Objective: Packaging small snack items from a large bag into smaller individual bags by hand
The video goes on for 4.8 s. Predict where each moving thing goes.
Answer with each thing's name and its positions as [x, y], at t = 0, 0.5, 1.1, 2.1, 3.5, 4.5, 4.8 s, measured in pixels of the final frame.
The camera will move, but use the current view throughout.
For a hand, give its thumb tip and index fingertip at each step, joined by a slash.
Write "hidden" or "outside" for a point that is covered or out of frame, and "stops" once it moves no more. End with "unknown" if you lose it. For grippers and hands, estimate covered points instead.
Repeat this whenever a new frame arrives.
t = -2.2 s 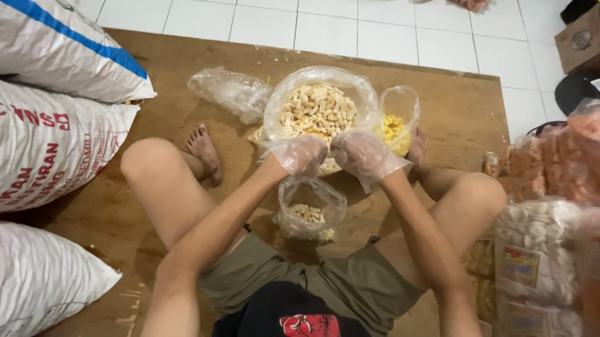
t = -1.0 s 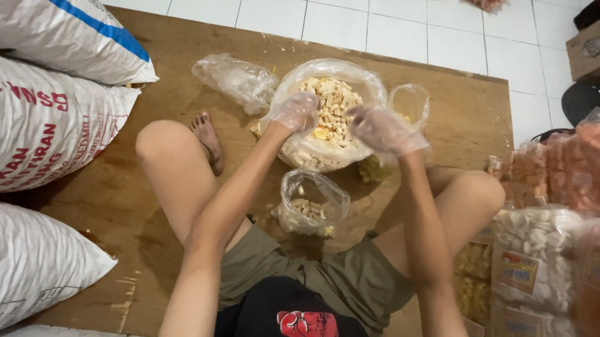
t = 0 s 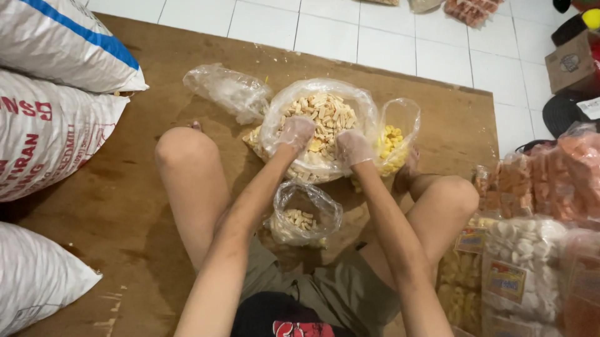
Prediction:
left hand: [302, 132]/[302, 135] [341, 129]/[337, 122] [316, 163]/[313, 164] [312, 142]/[308, 139] [330, 117]/[332, 113] [314, 184]/[309, 180] [301, 161]/[300, 157]
right hand: [346, 145]/[346, 149] [344, 137]/[345, 136] [341, 151]/[344, 146] [334, 158]/[326, 152] [330, 112]/[331, 104] [345, 172]/[340, 165] [336, 195]/[337, 188]

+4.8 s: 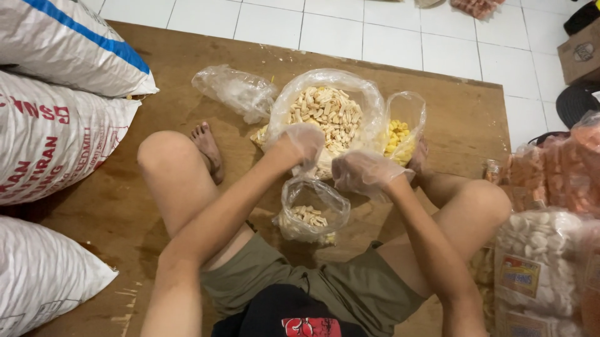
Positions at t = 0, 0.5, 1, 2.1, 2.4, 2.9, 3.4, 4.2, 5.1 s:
left hand: [306, 159]/[305, 155] [323, 126]/[320, 121] [322, 118]/[321, 115] [354, 109]/[342, 112] [332, 127]/[325, 125] [314, 178]/[313, 181] [305, 159]/[308, 157] [315, 131]/[315, 133] [325, 131]/[325, 128]
right hand: [340, 190]/[341, 184] [342, 122]/[338, 114] [340, 114]/[338, 101] [337, 117]/[330, 107] [333, 132]/[328, 131] [329, 176]/[334, 174] [338, 196]/[338, 196] [344, 135]/[341, 133] [329, 133]/[325, 131]

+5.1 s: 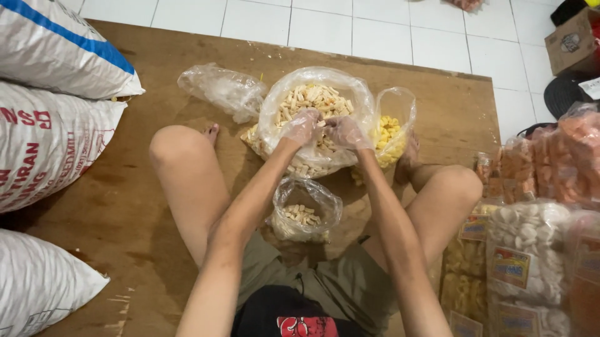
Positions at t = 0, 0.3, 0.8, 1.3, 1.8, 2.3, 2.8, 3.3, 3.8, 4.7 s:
left hand: [319, 130]/[319, 126] [326, 125]/[320, 124] [304, 178]/[305, 175] [305, 141]/[308, 144] [300, 137]/[299, 127] [294, 129]/[293, 134] [308, 133]/[312, 129] [305, 172]/[308, 171] [294, 128]/[292, 135] [307, 132]/[306, 135]
right hand: [323, 131]/[319, 129] [323, 131]/[322, 125] [331, 185]/[333, 182] [319, 196]/[318, 189] [325, 146]/[322, 135] [329, 141]/[328, 132] [333, 127]/[327, 125] [326, 176]/[325, 175] [317, 159]/[314, 151] [323, 138]/[320, 135]

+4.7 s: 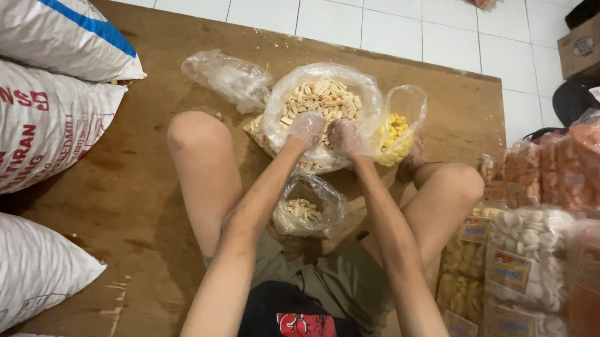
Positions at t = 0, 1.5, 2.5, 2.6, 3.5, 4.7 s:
left hand: [315, 129]/[313, 132] [316, 145]/[311, 142] [324, 124]/[319, 122] [327, 126]/[321, 125] [326, 130]/[322, 134] [334, 127]/[334, 124]
right hand: [330, 135]/[327, 132] [325, 181]/[319, 170] [340, 136]/[338, 134] [340, 136]/[336, 132] [329, 147]/[330, 136] [332, 123]/[332, 121]

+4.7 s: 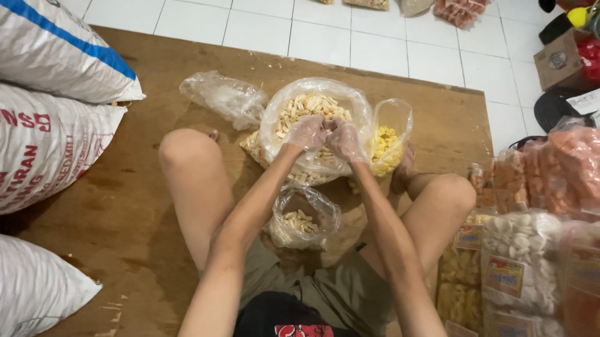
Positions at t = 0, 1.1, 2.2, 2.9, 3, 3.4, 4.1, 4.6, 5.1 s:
left hand: [326, 136]/[326, 134] [317, 136]/[323, 129] [295, 130]/[296, 129] [290, 148]/[289, 144] [288, 145]/[288, 144] [294, 137]/[293, 140] [304, 195]/[309, 184] [306, 144]/[308, 138] [304, 150]/[301, 152]
right hand: [324, 132]/[324, 130] [335, 133]/[335, 128] [335, 154]/[329, 144] [318, 158]/[320, 157] [320, 160]/[320, 155] [325, 151]/[321, 149] [328, 167]/[328, 165] [322, 172]/[314, 161] [324, 157]/[320, 146]

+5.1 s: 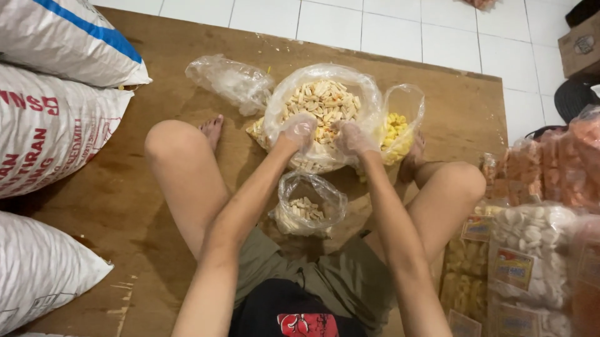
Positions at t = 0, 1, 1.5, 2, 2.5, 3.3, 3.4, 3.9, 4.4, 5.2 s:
left hand: [314, 136]/[310, 138] [312, 145]/[312, 139] [313, 137]/[309, 129] [331, 127]/[332, 120] [325, 145]/[325, 138] [305, 148]/[299, 147] [306, 141]/[303, 141] [313, 132]/[307, 133] [312, 131]/[309, 133] [313, 179]/[311, 183]
right hand: [334, 144]/[330, 132] [323, 149]/[325, 140] [330, 133]/[328, 134] [330, 133]/[322, 122] [331, 146]/[320, 140] [319, 185]/[326, 181] [321, 165]/[325, 162] [322, 148]/[322, 141] [313, 141]/[318, 132] [327, 160]/[329, 157]

